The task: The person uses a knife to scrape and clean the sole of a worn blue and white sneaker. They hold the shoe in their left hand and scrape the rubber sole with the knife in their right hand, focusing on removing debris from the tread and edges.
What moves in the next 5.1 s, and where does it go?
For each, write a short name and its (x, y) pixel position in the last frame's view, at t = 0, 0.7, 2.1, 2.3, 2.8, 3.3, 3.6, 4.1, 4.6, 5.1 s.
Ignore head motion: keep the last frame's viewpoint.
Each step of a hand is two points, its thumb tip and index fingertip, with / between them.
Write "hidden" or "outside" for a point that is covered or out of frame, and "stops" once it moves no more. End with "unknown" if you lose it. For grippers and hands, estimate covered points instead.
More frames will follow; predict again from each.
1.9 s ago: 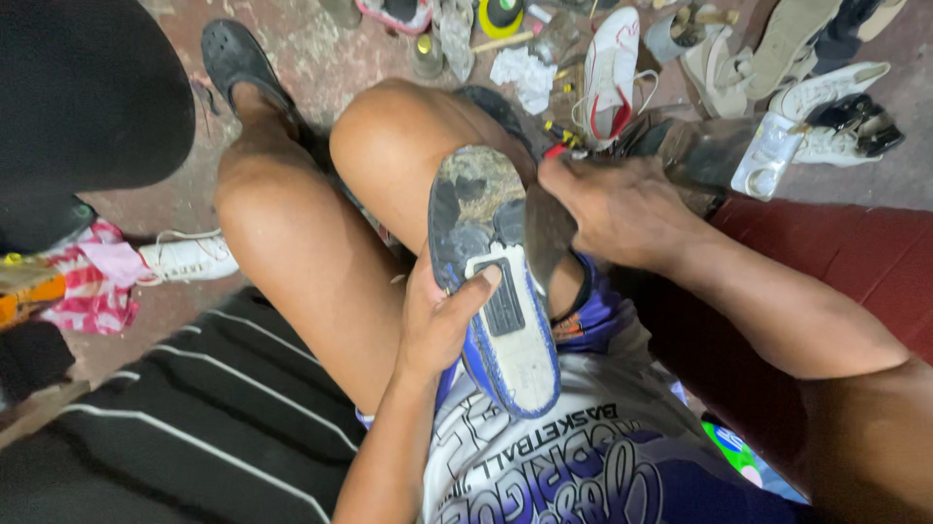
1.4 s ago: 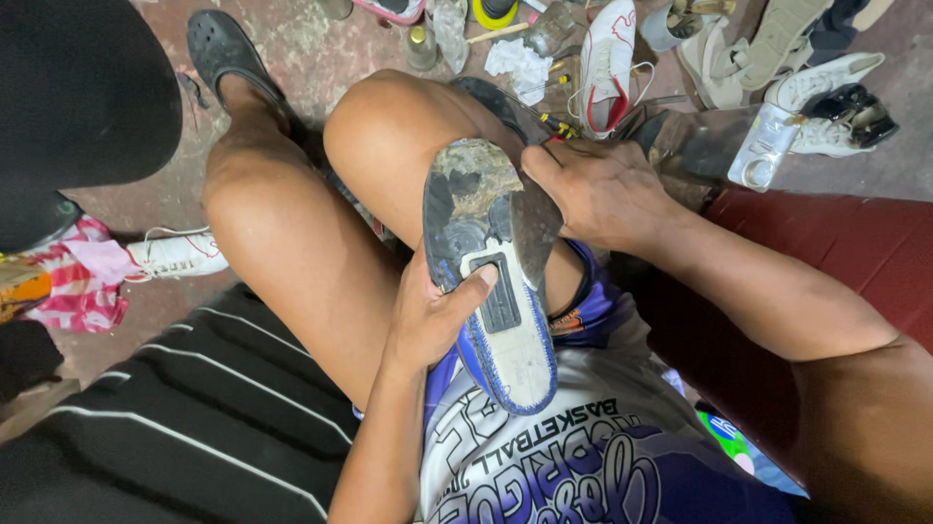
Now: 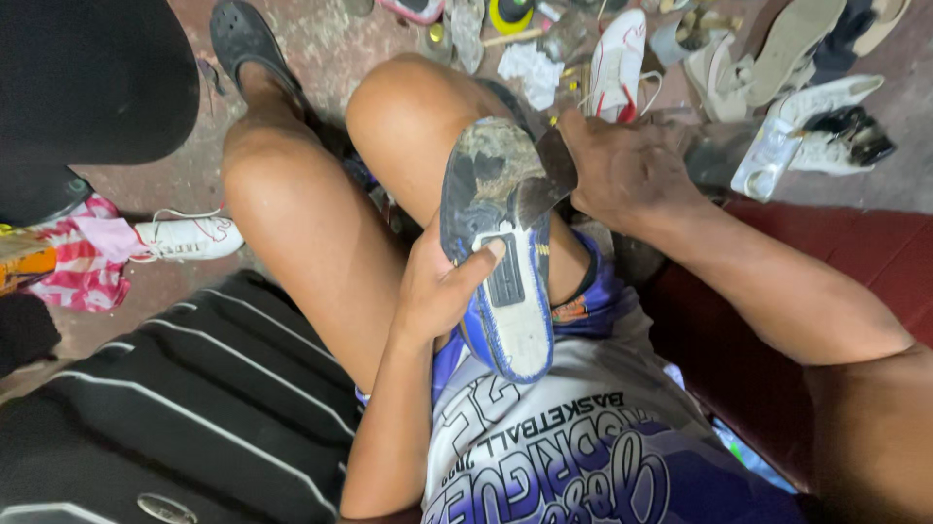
worn blue and white sneaker: (497, 250) (507, 239) (513, 248) (501, 257) (482, 269) (466, 268) (465, 259) (485, 272) (440, 255) (439, 250)
broad curved-blade knife: (548, 178) (551, 195) (599, 90) (573, 117) (550, 144) (535, 122) (550, 107) (567, 99) (528, 124) (539, 119)
left hand: (496, 248)/(493, 194) (507, 240)/(509, 195) (515, 246)/(428, 156) (540, 241)/(489, 145) (444, 185)/(456, 171) (405, 175)/(447, 170) (285, 182)/(320, 197) (418, 241)/(435, 204) (389, 224)/(410, 199) (432, 246)/(394, 201)
right hand: (583, 172)/(574, 139) (545, 190)/(569, 143) (537, 119)/(508, 109) (513, 135)/(491, 130) (492, 158)/(466, 153) (475, 177)/(459, 147) (497, 161)/(474, 135) (530, 166)/(483, 154) (473, 212)/(445, 103) (488, 165)/(466, 107)

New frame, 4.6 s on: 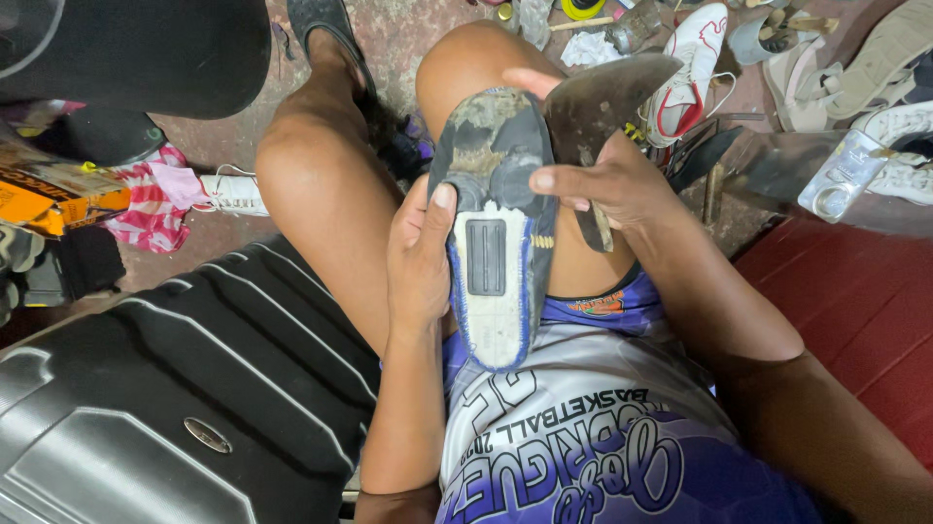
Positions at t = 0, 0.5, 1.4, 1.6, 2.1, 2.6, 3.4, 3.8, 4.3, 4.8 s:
worn blue and white sneaker: (493, 226) (493, 221) (474, 244) (458, 247) (452, 238) (464, 250) (467, 253) (471, 257) (473, 265) (466, 257)
broad curved-blade knife: (598, 105) (608, 102) (580, 133) (570, 140) (565, 123) (491, 156) (444, 136) (456, 163) (462, 192) (451, 172)
left hand: (450, 189)/(471, 169) (487, 215)/(455, 169) (399, 234)/(443, 168) (360, 176)/(457, 131) (387, 142)/(442, 151) (377, 124)/(404, 168) (371, 117)/(415, 169) (365, 116)/(415, 169) (358, 115)/(414, 163) (351, 119)/(414, 157)
right hand: (533, 185)/(517, 78) (552, 143)/(536, 85) (524, 161)/(518, 176) (517, 171)/(503, 179) (547, 134)/(557, 122) (496, 142)/(506, 119) (442, 129)/(475, 111) (459, 159)/(493, 147) (462, 184)/(489, 167) (456, 166)/(489, 162)

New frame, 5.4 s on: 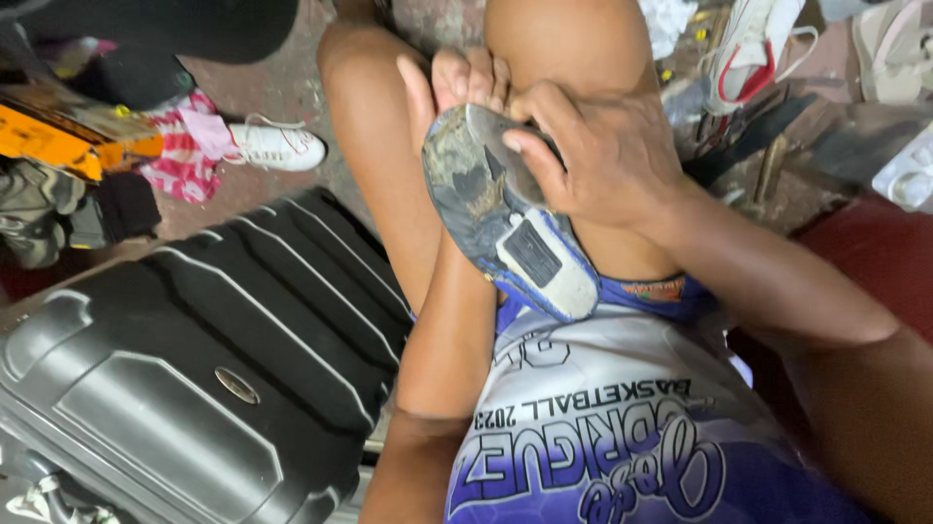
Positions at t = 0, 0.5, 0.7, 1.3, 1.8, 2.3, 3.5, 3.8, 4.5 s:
broad curved-blade knife: (501, 153) (488, 125) (462, 111) (471, 136) (489, 140) (490, 145) (483, 126) (501, 151) (486, 141)
left hand: (403, 64)/(466, 98) (412, 57)/(454, 106) (398, 59)/(455, 78) (396, 55)/(456, 98) (392, 59)/(449, 94) (387, 60)/(449, 103) (365, 72)/(436, 108) (382, 73)/(450, 108) (383, 79)/(452, 113)
right hand: (511, 137)/(531, 118) (495, 102)/(526, 94) (467, 74)/(499, 72) (483, 118)/(499, 105) (501, 149)/(533, 134) (501, 130)/(537, 131) (529, 119)/(504, 96) (521, 138)/(506, 110) (499, 135)/(539, 133)

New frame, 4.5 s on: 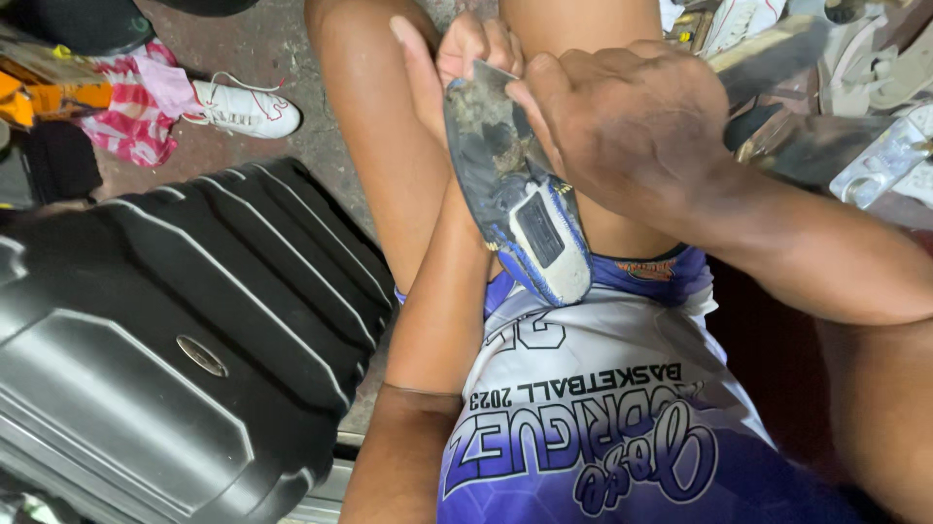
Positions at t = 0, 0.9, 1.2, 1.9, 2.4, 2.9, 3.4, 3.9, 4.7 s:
worn blue and white sneaker: (515, 192) (514, 194) (510, 202) (506, 204) (505, 209) (543, 221) (515, 219) (516, 218) (520, 210)
broad curved-blade knife: (510, 109) (472, 50) (465, 85) (489, 92) (474, 69) (489, 40) (493, 47) (500, 50) (479, 41)
left hand: (397, 36)/(467, 82) (406, 30)/(465, 80) (421, 24)/(474, 78) (398, 30)/(456, 88) (415, 44)/(474, 75) (463, 48)/(510, 25) (421, 36)/(463, 89) (419, 26)/(465, 68) (423, 45)/(514, 27)
right hand: (525, 104)/(566, 105) (517, 56)/(521, 53) (503, 80)/(475, 49) (519, 89)/(544, 102) (506, 71)/(534, 93) (504, 12)/(525, 40) (518, 28)/(554, 51) (530, 34)/(569, 54) (516, 25)/(526, 23)

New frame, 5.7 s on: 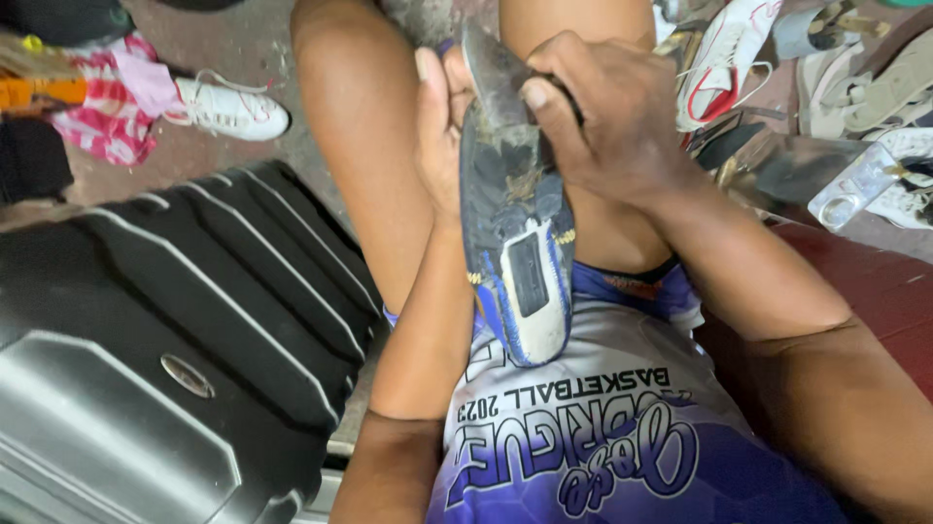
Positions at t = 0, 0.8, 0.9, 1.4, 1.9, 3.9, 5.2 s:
worn blue and white sneaker: (516, 233) (510, 250) (503, 244) (504, 248) (513, 266) (532, 218) (584, 190)
broad curved-blade knife: (497, 82) (481, 124) (478, 123) (480, 130) (471, 105) hidden hidden
left hand: (402, 50)/(468, 68) (405, 44)/(465, 96) (405, 52)/(464, 106) (420, 62)/(470, 122) (456, 146)/(501, 177) (534, 160)/(504, 88) (558, 185)/(564, 84)
right hand: (532, 83)/(543, 69) (517, 127)/(481, 87) (522, 136)/(482, 100) (521, 140)/(504, 110) (505, 102)/(481, 69) unknown

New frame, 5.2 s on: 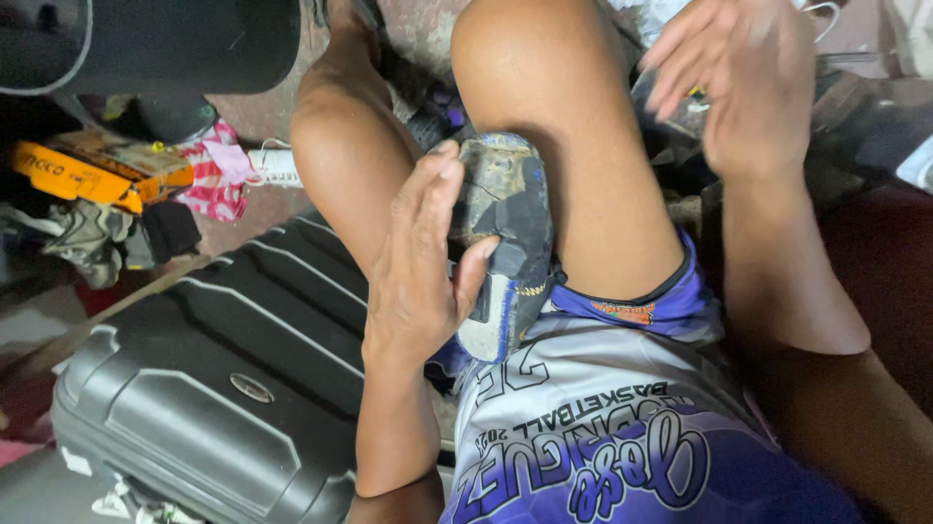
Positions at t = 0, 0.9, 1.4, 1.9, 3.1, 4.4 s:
worn blue and white sneaker: (504, 245) (446, 291) (456, 287) (499, 271) (513, 242) (492, 177)
left hand: (493, 236)/(448, 163) (431, 269)/(367, 226) (468, 288)/(406, 212) (457, 232)/(444, 193) (494, 228)/(462, 226) (470, 166)/(490, 146)
right hand: (712, 45)/(676, 24) (423, 215)/(418, 181) (454, 235)/(442, 187) (494, 229)/(496, 185) (523, 222)/(482, 183) (504, 229)/(489, 168)

